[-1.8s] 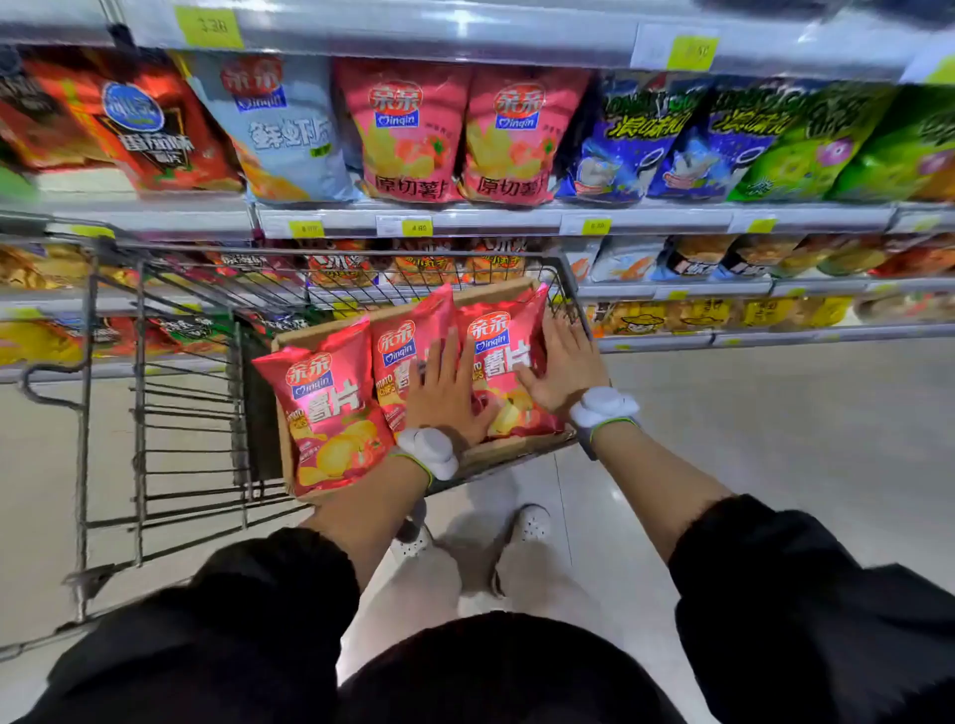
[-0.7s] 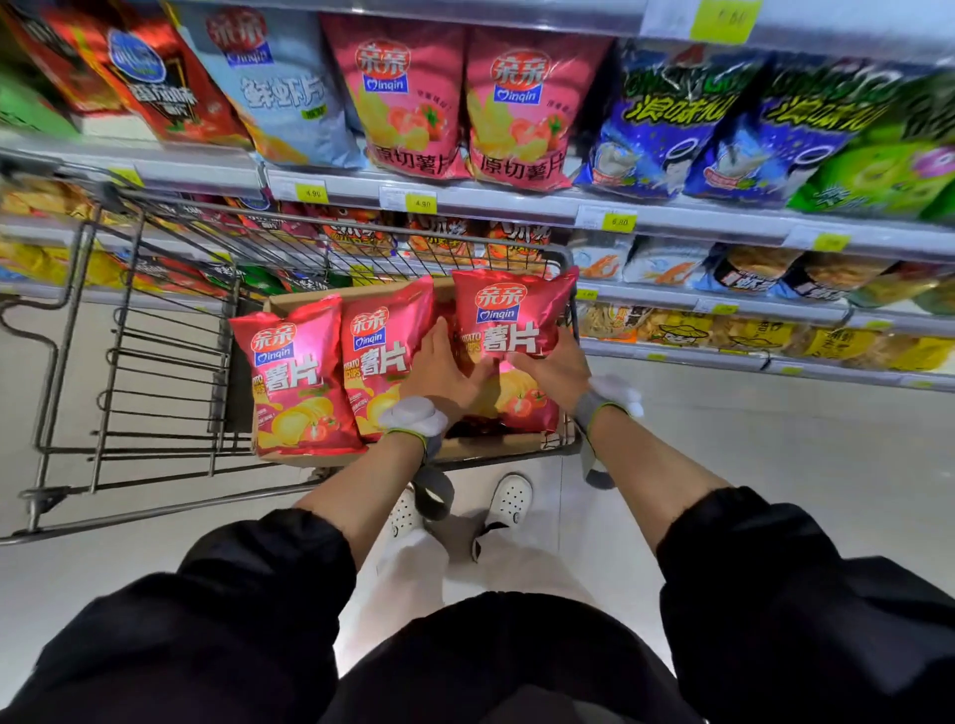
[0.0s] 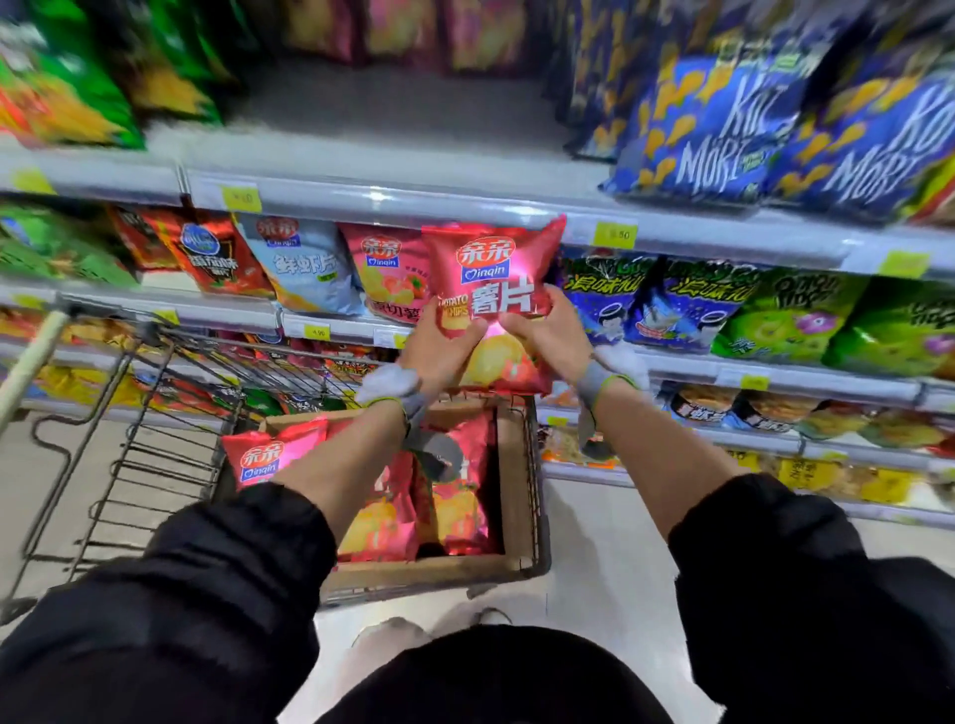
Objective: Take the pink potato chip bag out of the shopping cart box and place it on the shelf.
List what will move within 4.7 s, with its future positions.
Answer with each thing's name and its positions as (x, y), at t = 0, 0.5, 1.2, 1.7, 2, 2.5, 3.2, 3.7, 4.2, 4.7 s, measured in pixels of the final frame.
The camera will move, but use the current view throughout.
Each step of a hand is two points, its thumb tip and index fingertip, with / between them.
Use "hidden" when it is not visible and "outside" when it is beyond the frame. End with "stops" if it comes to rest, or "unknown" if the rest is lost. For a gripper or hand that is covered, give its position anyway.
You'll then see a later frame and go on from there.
pink potato chip bag: (494, 306) (468, 109) (474, 32) (494, 22) (496, 21) (487, 35) stops
pink potato chip bag: (382, 511) (382, 511) (382, 511) (382, 511) (382, 511) (382, 511) (382, 511) (382, 511) (391, 486) (399, 476)
left hand: (485, 320)/(460, 302) (455, 113)/(422, 93) (464, 46)/(440, 27) (477, 34)/(471, 12) (479, 37)/(460, 17) (466, 42)/(437, 29) (422, 288)/(389, 239) (370, 454)/(338, 434) (359, 510)/(349, 491) (375, 480)/(361, 469)
right hand: (501, 323)/(513, 301) (474, 122)/(501, 108) (479, 47)/(500, 37) (505, 28)/(522, 15) (507, 32)/(525, 20) (470, 25)/(515, 29) (432, 265)/(459, 247) (392, 453)/(412, 449) (354, 493)/(397, 485) (378, 479)/(388, 468)

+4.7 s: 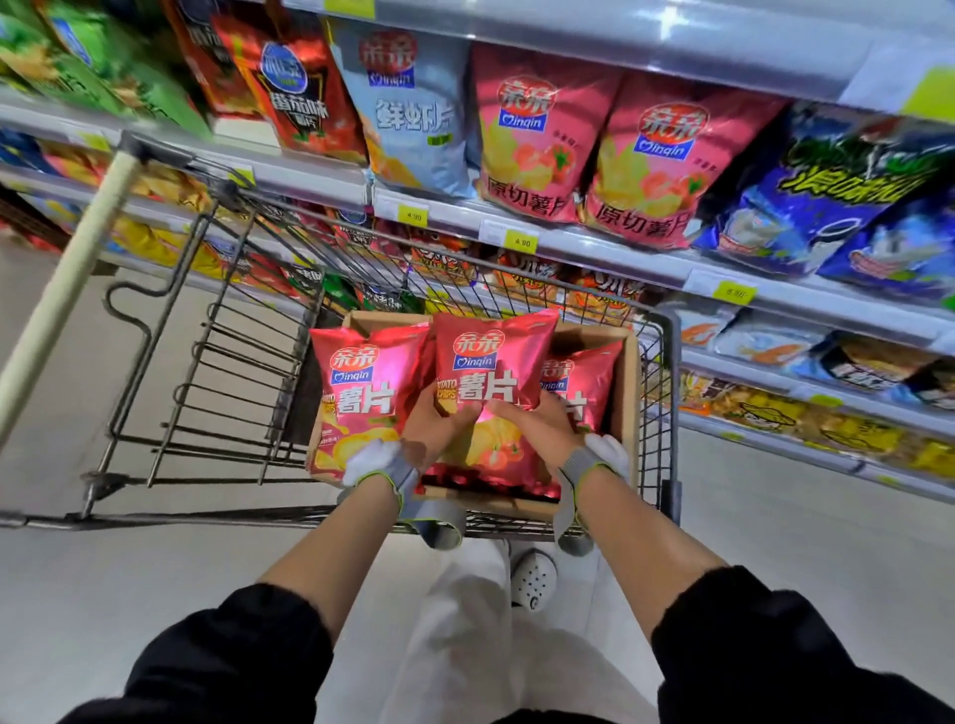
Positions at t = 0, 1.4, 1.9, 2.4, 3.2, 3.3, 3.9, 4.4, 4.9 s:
pink potato chip bag: (491, 396) outside outside outside outside outside outside stops
pink potato chip bag: (363, 400) (363, 400) (363, 400) (363, 400) (363, 400) (363, 400) (363, 400) (363, 400) (399, 400)
left hand: (480, 404)/(461, 387) outside outside outside outside outside outside (428, 218)/(392, 178) (372, 390)/(346, 374)
right hand: (486, 405)/(494, 392) outside outside outside outside outside outside (473, 203)/(497, 191) (392, 396)/(426, 389)

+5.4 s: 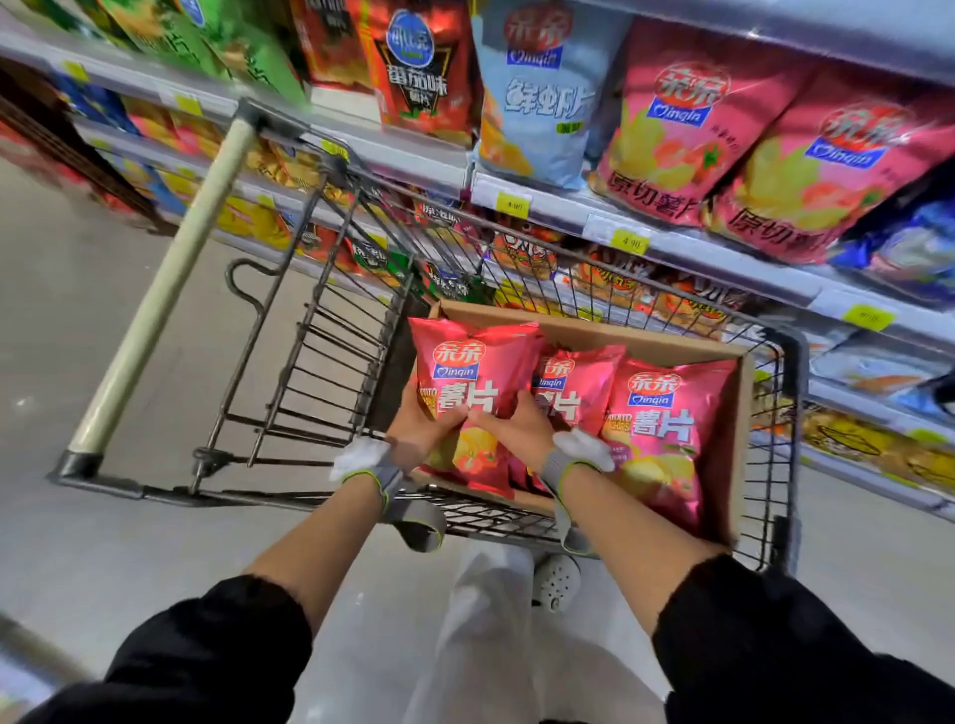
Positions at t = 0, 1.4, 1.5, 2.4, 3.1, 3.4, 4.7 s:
pink potato chip bag: (470, 403) outside outside outside outside outside hidden
left hand: (477, 411)/(435, 385) outside outside outside unknown
right hand: (464, 412)/(503, 399) outside outside outside unknown

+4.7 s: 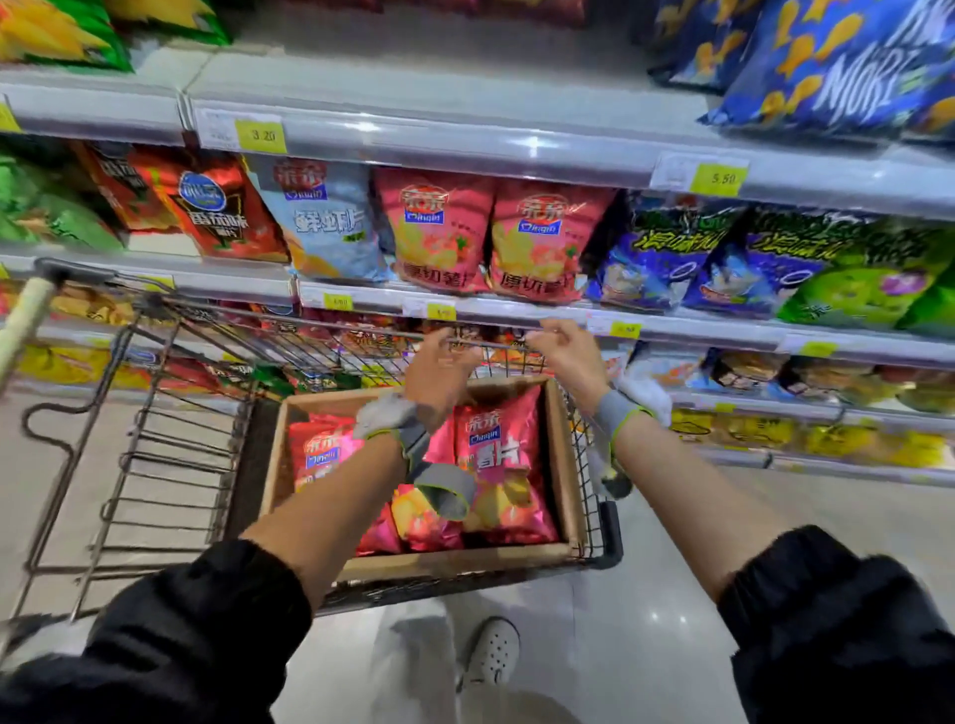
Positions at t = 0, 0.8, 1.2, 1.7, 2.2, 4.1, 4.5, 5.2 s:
pink potato chip bag: (503, 466) (505, 466) (500, 469) (512, 447) (533, 363) outside outside outside
left hand: (486, 350)/(456, 334) (494, 467)/(475, 456) (484, 460)/(466, 453) (502, 446)/(492, 439) (525, 377)/(504, 359) outside outside (498, 83)/(436, 34)
right hand: (532, 340)/(538, 342) (495, 461)/(528, 458) (480, 450)/(513, 462) (506, 436)/(534, 425) (542, 367)/(554, 360) outside outside (535, 70)/(578, 59)

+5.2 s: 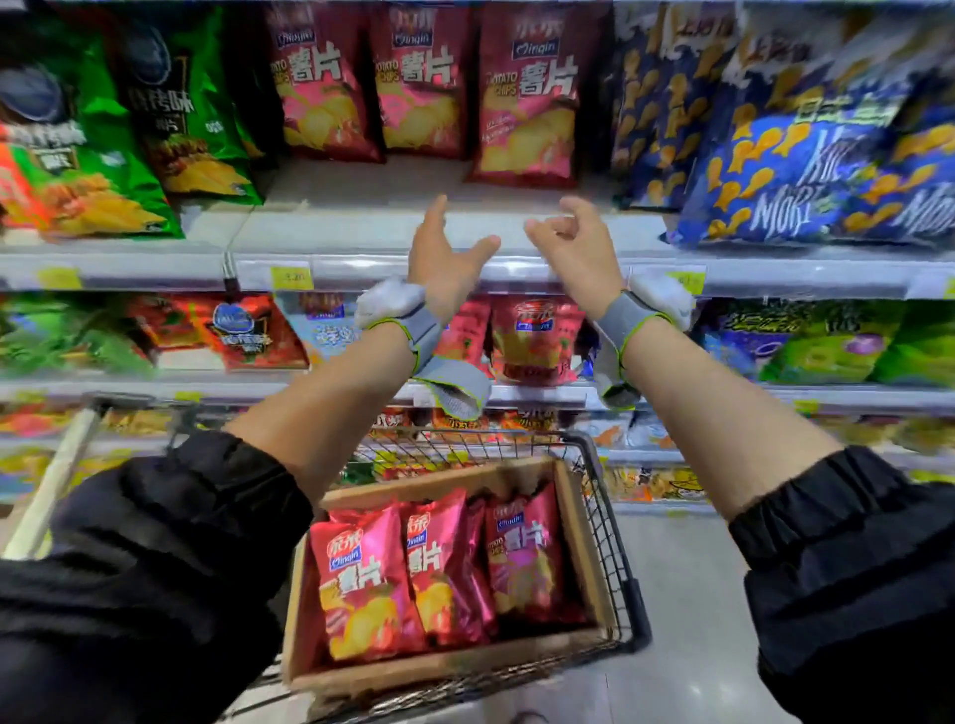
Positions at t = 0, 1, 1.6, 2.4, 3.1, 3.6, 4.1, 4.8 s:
pink potato chip bag: (442, 567) (442, 567) (464, 575) (472, 517) (459, 307) (443, 151) (423, 114) (436, 106)
left hand: (494, 236)/(440, 200) (427, 535)/(399, 516) (425, 556)/(407, 539) (449, 535)/(432, 521) (444, 337)/(401, 316) (425, 163)/(389, 139) (406, 114)/(364, 95) (413, 120)/(374, 92)
right hand: (522, 224)/(554, 208) (434, 536)/(466, 515) (428, 572)/(468, 546) (456, 533)/(477, 507) (457, 334)/(465, 305) (426, 145)/(461, 134) (410, 93)/(455, 74) (431, 123)/(461, 92)

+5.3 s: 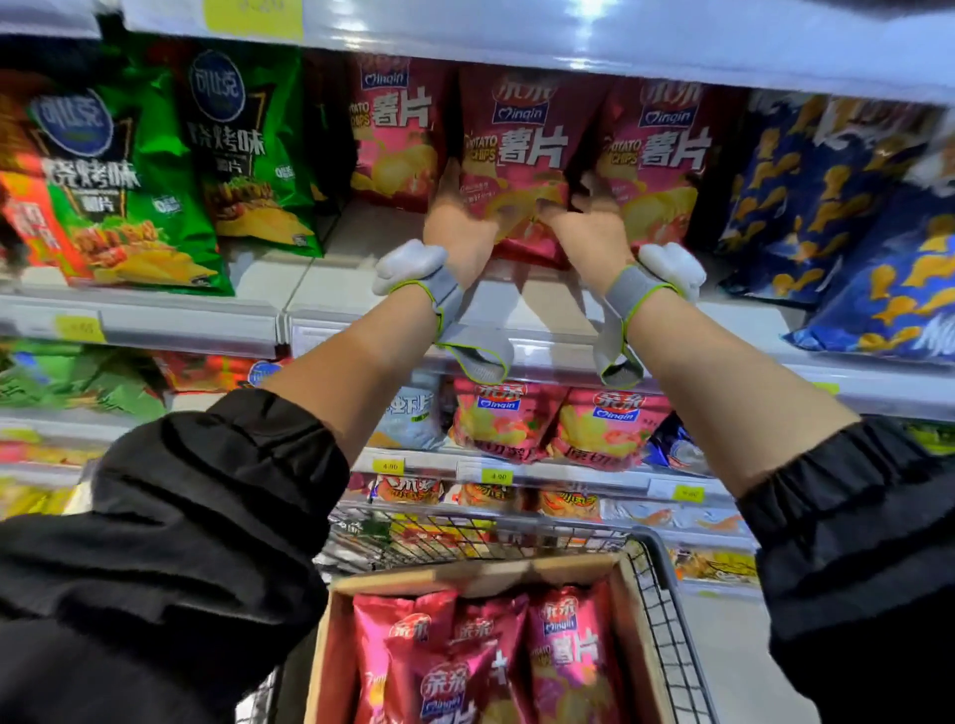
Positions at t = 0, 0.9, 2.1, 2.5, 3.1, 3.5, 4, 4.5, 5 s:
pink potato chip bag: (440, 690) (440, 690) (440, 699) (433, 687) (447, 589) (465, 465) (445, 242) (397, 165) (413, 156)
left hand: (517, 206)/(467, 177) (446, 543)/(389, 498) outside/(395, 715) outside/(399, 712) (445, 694)/(416, 644) (479, 578)/(436, 522) (429, 317)/(386, 275) (362, 190)/(325, 163) (381, 172)/(351, 150)
right hand: (535, 203)/(571, 179) (512, 517)/(520, 486) outside/(455, 713) outside/(443, 695) (463, 664)/(469, 636) (491, 534)/(498, 501) (467, 292)/(484, 273) (403, 148)/(422, 164) (417, 171)/(432, 158)

